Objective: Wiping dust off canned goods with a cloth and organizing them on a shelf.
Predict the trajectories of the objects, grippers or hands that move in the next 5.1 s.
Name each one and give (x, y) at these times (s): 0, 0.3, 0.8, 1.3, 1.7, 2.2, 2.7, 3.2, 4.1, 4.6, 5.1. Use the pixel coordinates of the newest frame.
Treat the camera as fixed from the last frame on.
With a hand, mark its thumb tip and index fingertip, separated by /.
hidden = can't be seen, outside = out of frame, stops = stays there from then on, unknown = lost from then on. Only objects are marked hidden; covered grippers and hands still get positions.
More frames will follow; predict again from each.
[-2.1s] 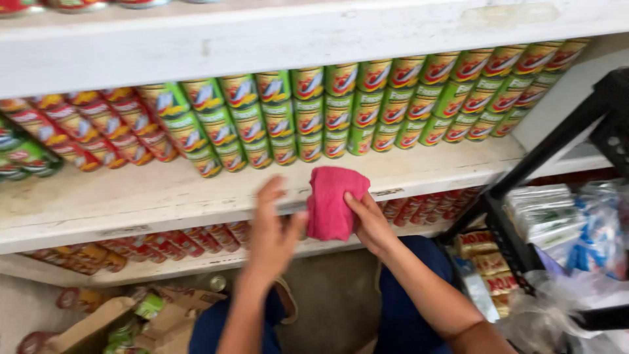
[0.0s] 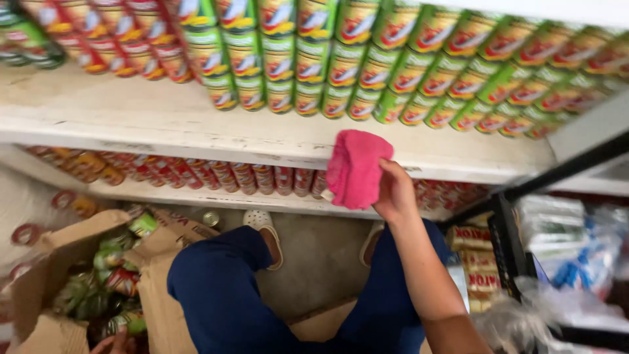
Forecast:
pink cloth: (358, 169) (357, 168) (367, 152) (367, 133) (417, 130) (434, 156) (427, 155) (428, 156) (406, 148) (405, 142) (426, 148)
green sardine can: hidden (73, 297) (308, 166) (399, 157) (448, 152) (450, 154) (442, 147) (439, 147) (428, 158) (427, 162) (431, 165)
left hand: (112, 327)/(109, 339) (63, 320)/(49, 331) (293, 155)/(287, 134) (386, 144)/(390, 120) (425, 129)/(406, 100) (437, 171)/(436, 143) (430, 169)/(434, 140) (425, 177)/(436, 149) (425, 159)/(405, 130) (415, 154)/(406, 124) (423, 168)/(431, 137)
right hand: (383, 160)/(367, 149) (380, 159)/(367, 149) (371, 162)/(381, 145) (401, 154)/(389, 135) (467, 147)/(452, 124) (476, 153)/(447, 137) (471, 146)/(436, 127) (451, 147)/(425, 136) (456, 146)/(433, 137) (461, 152)/(443, 138) (459, 137)/(417, 130)

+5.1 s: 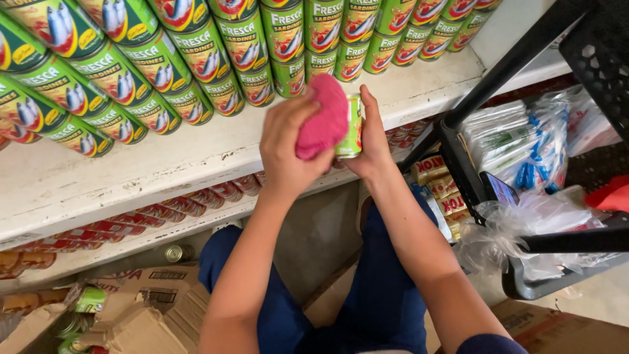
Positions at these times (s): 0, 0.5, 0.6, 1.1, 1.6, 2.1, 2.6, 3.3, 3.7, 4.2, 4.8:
pink cloth: (323, 118) (373, 163) (360, 152) (352, 163) (361, 167) (346, 146) (329, 134) (355, 153) (323, 121) stops
green sardine can: (350, 128) (367, 110) (360, 109) (346, 113) (354, 114) (347, 103) (353, 124) (359, 104) (346, 120) (351, 125) (350, 125)
left hand: (333, 141)/(319, 105) (371, 185)/(376, 155) (365, 173)/(365, 141) (350, 182)/(358, 157) (360, 189)/(369, 160) (350, 165)/(338, 134) (343, 148)/(319, 119) (351, 165)/(349, 138) (327, 142)/(314, 110) (336, 141)/(318, 110) (339, 141)/(318, 112)
right hand: (366, 87)/(322, 95) (394, 89)/(353, 107) (385, 93)/(350, 107) (371, 97)/(337, 114) (379, 92)/(338, 113) (362, 100)/(341, 106) (370, 98)/(345, 99) (384, 89)/(347, 96) (364, 92)/(335, 86) (375, 91)/(337, 87) (360, 99)/(341, 98)

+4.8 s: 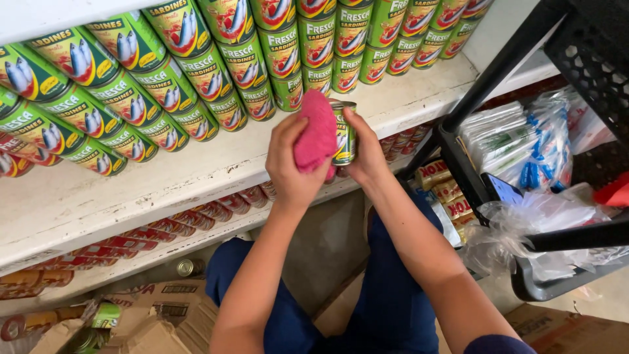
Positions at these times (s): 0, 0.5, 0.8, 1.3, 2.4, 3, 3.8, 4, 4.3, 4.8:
pink cloth: (316, 134) (301, 135) (351, 166) (357, 165) (316, 140) (327, 146) (292, 140) (319, 159) (295, 151) (289, 151)
green sardine can: (343, 133) (337, 136) (348, 115) (350, 113) (345, 134) (346, 118) (338, 126) (337, 124) (332, 136) (328, 140)
left hand: (332, 149)/(308, 123) (320, 150)/(293, 120) (358, 177)/(353, 155) (360, 175)/(356, 154) (328, 152)/(304, 126) (337, 161)/(314, 133) (300, 150)/(282, 118) (324, 167)/(315, 133) (305, 159)/(295, 129) (297, 157)/(289, 130)
right hand: (351, 108)/(333, 108) (353, 111)/(328, 104) (375, 102)/(340, 111) (369, 101)/(333, 124) (368, 108)/(328, 110) (357, 113)/(327, 112) (322, 142)/(333, 99) (325, 137)/(336, 102) (329, 146)/(325, 114) (330, 151)/(320, 118)

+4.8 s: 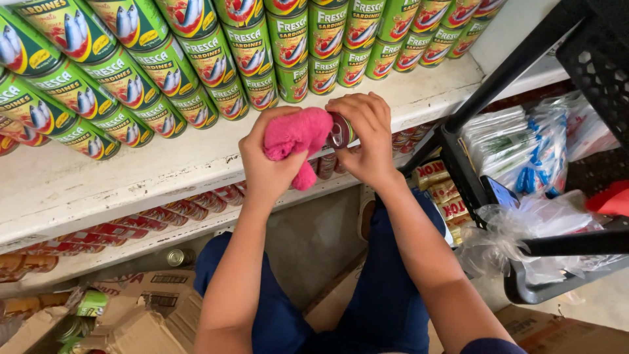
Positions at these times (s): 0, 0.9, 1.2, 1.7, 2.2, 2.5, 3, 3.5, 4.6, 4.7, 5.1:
pink cloth: (298, 139) (306, 156) (307, 158) (299, 141) (297, 143) (298, 139) (289, 140) (341, 153) (330, 158) (334, 164) (312, 141)
green sardine can: (338, 130) (336, 129) (335, 129) (336, 130) (337, 136) (337, 130) (368, 107) (368, 109) (361, 111) (357, 113) (355, 115)
left hand: (305, 145)/(299, 117) (309, 158)/(309, 131) (311, 164)/(312, 137) (307, 141)/(298, 118) (298, 148)/(294, 124) (305, 140)/(295, 116) (290, 139)/(282, 108) (349, 160)/(347, 127) (327, 171)/(335, 133) (338, 174)/(343, 139) (318, 145)/(312, 113)
right hand: (339, 141)/(332, 107) (339, 139)/(330, 108) (331, 142)/(329, 108) (345, 140)/(329, 105) (337, 145)/(324, 110) (347, 140)/(331, 105) (372, 98)/(384, 76) (370, 101)/(354, 100) (370, 97)/(354, 96) (368, 100)/(347, 102) (361, 99)/(346, 99)

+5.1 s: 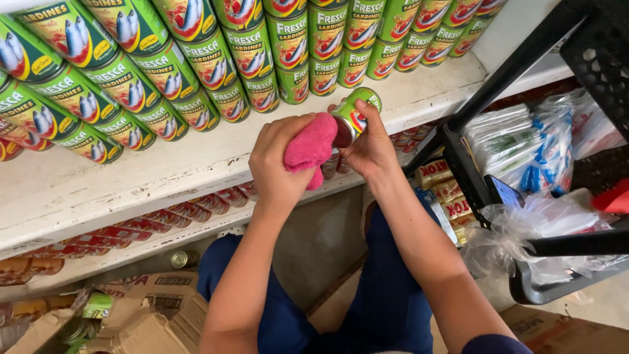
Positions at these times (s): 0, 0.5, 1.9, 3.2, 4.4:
pink cloth: (311, 146) (321, 155) (319, 155) (363, 178) (448, 176)
green sardine can: (354, 117) (351, 117) (354, 115) (404, 98) (516, 44)
left hand: (317, 149)/(310, 117) (330, 160)/(323, 128) (329, 157)/(322, 129) (379, 180)/(364, 119) (483, 121)/(456, 83)
right hand: (361, 101)/(345, 101) (359, 104)/(340, 106) (360, 103)/(345, 103) (356, 115)/(402, 70) (463, 79)/(485, 53)

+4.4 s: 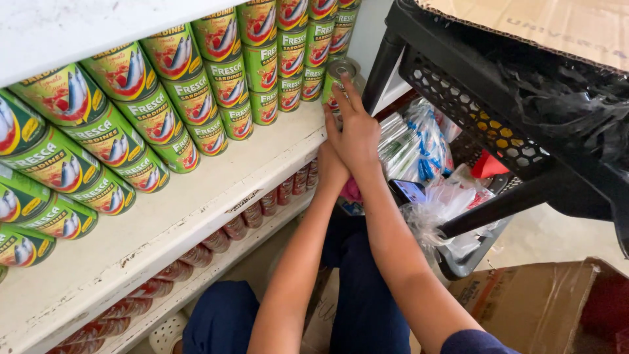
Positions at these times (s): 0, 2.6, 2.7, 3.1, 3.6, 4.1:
pink cloth: (352, 193) outside outside outside outside (91, 227)
green sardine can: (340, 84) hidden hidden hidden (310, 85) (310, 85)
green sardine can: hidden hidden hidden outside (76, 324) (237, 163)
left hand: (362, 137)/(330, 110) outside outside outside outside/(40, 330) (106, 203)/(19, 192)

